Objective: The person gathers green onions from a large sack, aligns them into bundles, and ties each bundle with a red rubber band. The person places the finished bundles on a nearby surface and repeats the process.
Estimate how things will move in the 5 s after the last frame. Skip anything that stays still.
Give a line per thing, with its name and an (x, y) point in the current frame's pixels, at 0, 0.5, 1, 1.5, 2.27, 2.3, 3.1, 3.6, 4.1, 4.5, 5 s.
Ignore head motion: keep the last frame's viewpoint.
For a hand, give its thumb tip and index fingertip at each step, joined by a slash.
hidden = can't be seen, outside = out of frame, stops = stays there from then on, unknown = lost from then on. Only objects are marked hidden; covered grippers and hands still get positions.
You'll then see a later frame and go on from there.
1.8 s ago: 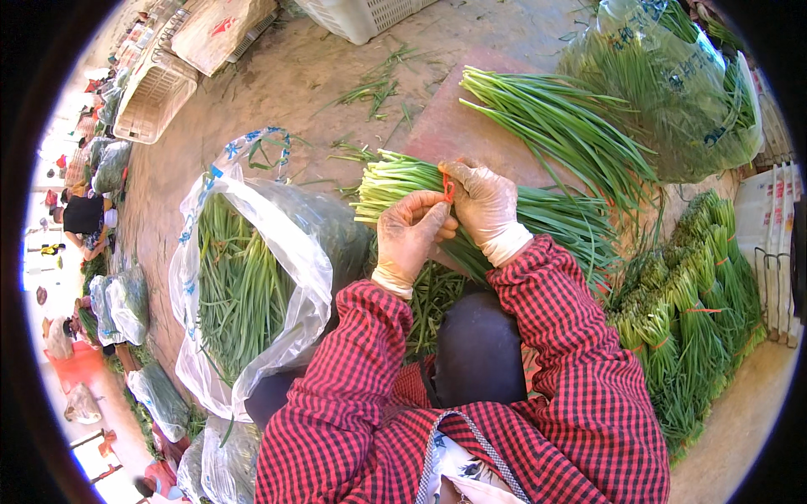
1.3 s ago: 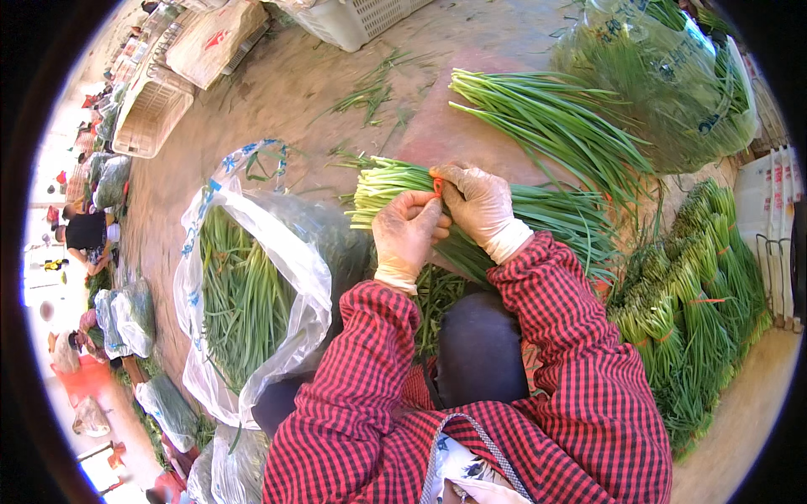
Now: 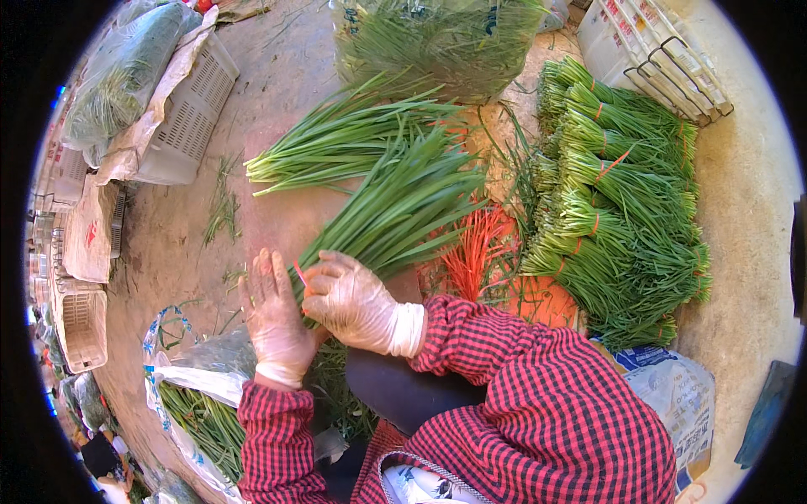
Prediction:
bundle of trimmed green onions: (376, 220) (376, 209) (195, 256) (199, 245) (350, 203) (352, 202) (358, 199) (278, 293) (242, 455) (216, 462) (220, 478)
red tie band: (300, 273) (315, 296) hidden hidden (310, 274) (316, 272) (324, 284) (275, 357) (267, 461) (269, 476) (264, 487)
left hand: (317, 316)/(273, 254) (335, 303)/(307, 275) (297, 328)/(273, 284) (319, 310)/(291, 281) (343, 313)/(292, 279) (347, 314)/(291, 276) (353, 297)/(301, 251) (312, 356)/(276, 316) (264, 463)/(275, 443) (268, 469)/(249, 454) (259, 483)/(242, 463)
right hand: (321, 315)/(318, 308) (266, 250)/(262, 238) (310, 348)/(288, 246) (301, 327)/(280, 267) (312, 283)/(309, 266) (323, 282)/(320, 276) (330, 298)/(329, 284) (297, 343)/(302, 349) (347, 439)/(327, 428) (334, 487)/(324, 492) outside

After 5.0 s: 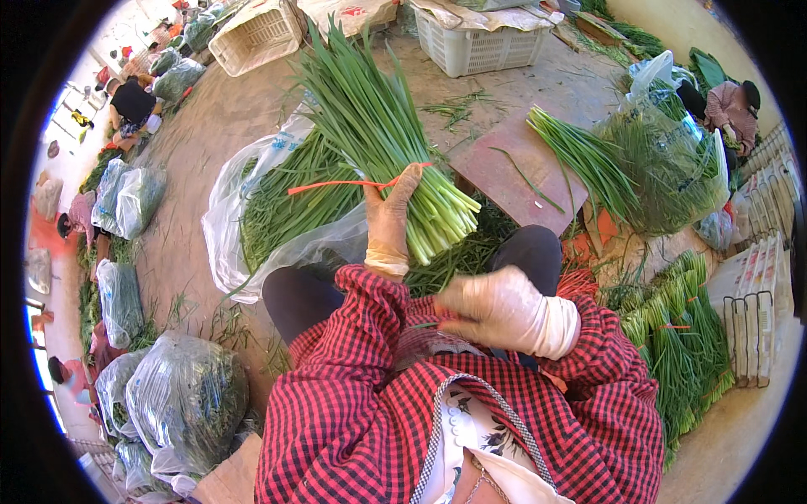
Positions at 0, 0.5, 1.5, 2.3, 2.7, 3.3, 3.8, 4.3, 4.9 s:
bundle of trimmed green onions: (382, 139) (379, 137) (352, 136) (330, 143) (356, 130) (390, 154) (417, 166) (593, 220) (704, 365)
red tie band: (385, 184) (391, 190) (361, 181) (349, 190) (369, 194) (401, 203) (402, 228) (577, 231) (706, 366)
left hand: (415, 169)/(398, 160) (424, 175)/(389, 160) (379, 161)/(362, 153) (374, 174)/(343, 165) (405, 188)/(336, 165) (394, 204)/(414, 189) (357, 211)/(429, 206) (527, 157)/(557, 203) (484, 176)/(488, 178)
right hand: (451, 312)/(450, 297) (441, 224)/(448, 219) (457, 307)/(462, 301) (426, 255)/(419, 251) (402, 228)/(386, 205) (461, 214)/(455, 195) (513, 217)/(505, 180) (573, 268)/(626, 203) (686, 355)/(718, 355)

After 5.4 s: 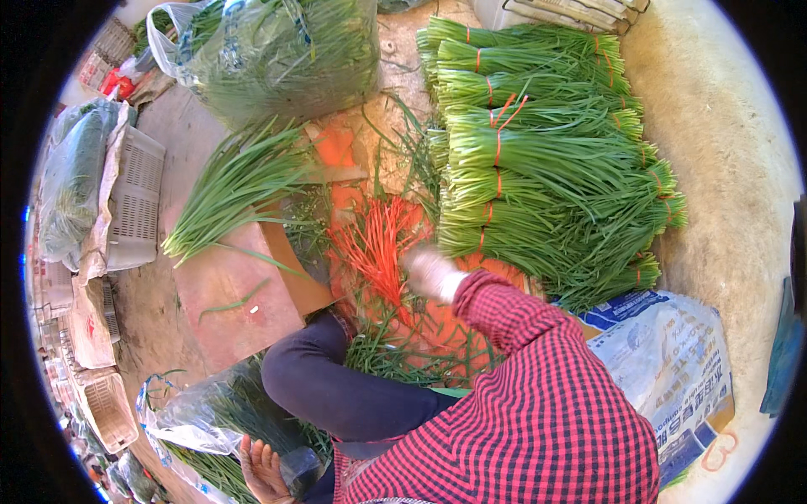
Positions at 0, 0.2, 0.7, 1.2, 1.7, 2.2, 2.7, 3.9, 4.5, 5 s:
bunch of red tie bands: (378, 246) (378, 246) (368, 245) (371, 250) (358, 242) (371, 247) (280, 254) hidden hidden hidden
red tie band: hidden hidden hidden (353, 294) (220, 284) (190, 281) (192, 296) (194, 337) stops
large white plastic sack of green onions: (214, 435) (214, 435) (214, 435) (214, 435) (214, 435) (214, 435) (214, 435) (214, 435) (247, 441) (249, 420)
left hand: (240, 453)/(242, 436) (254, 443)/(261, 430) (240, 419)/(246, 405) (346, 316)/(345, 294) (220, 306)/(244, 296) (206, 299)/(208, 297) (232, 327)/(229, 329) (235, 468)/(223, 471) (237, 423)/(201, 432) (195, 424)/(176, 438)
right hand: (423, 274)/(415, 264) (414, 270)/(416, 264) (388, 250)/(392, 248) (357, 315)/(354, 306) (386, 299)/(389, 288) (413, 310)/(418, 308) (230, 305)/(223, 303) (215, 407)/(202, 399) (193, 388)/(187, 392) (175, 406)/(168, 387)

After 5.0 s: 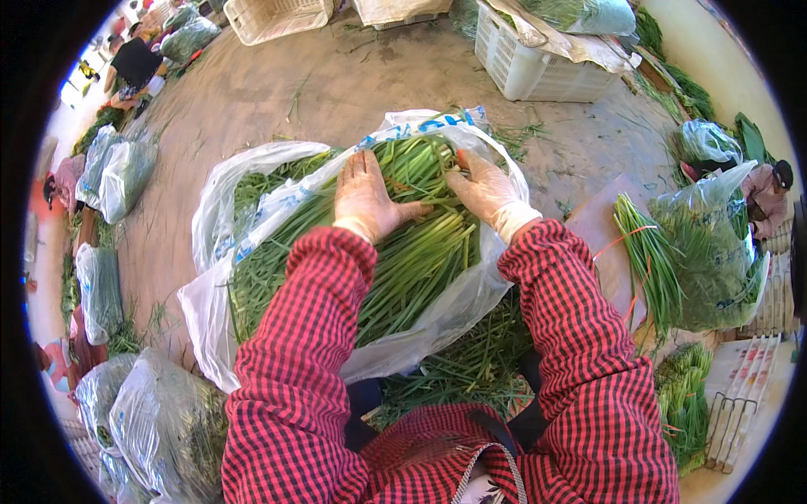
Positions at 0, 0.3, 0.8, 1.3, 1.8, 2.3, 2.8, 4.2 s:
handful of untrimmed green onions: (397, 186) (403, 171) (399, 196) (339, 222) (326, 250) (248, 240) (260, 278) (506, 412)
left hand: (423, 206)/(366, 147) (428, 186)/(390, 143) (421, 211)/(385, 162) (370, 245)/(305, 168) (338, 258)/(339, 186) (266, 213)/(252, 195) (295, 274)/(238, 227) (449, 354)/(480, 341)
right hand: (446, 170)/(458, 154) (434, 132)/(436, 134) (403, 190)/(428, 157) (394, 210)/(393, 179) (344, 243)/(340, 209) (420, 208)/(428, 190) (279, 287)/(256, 218) (491, 440)/(536, 349)

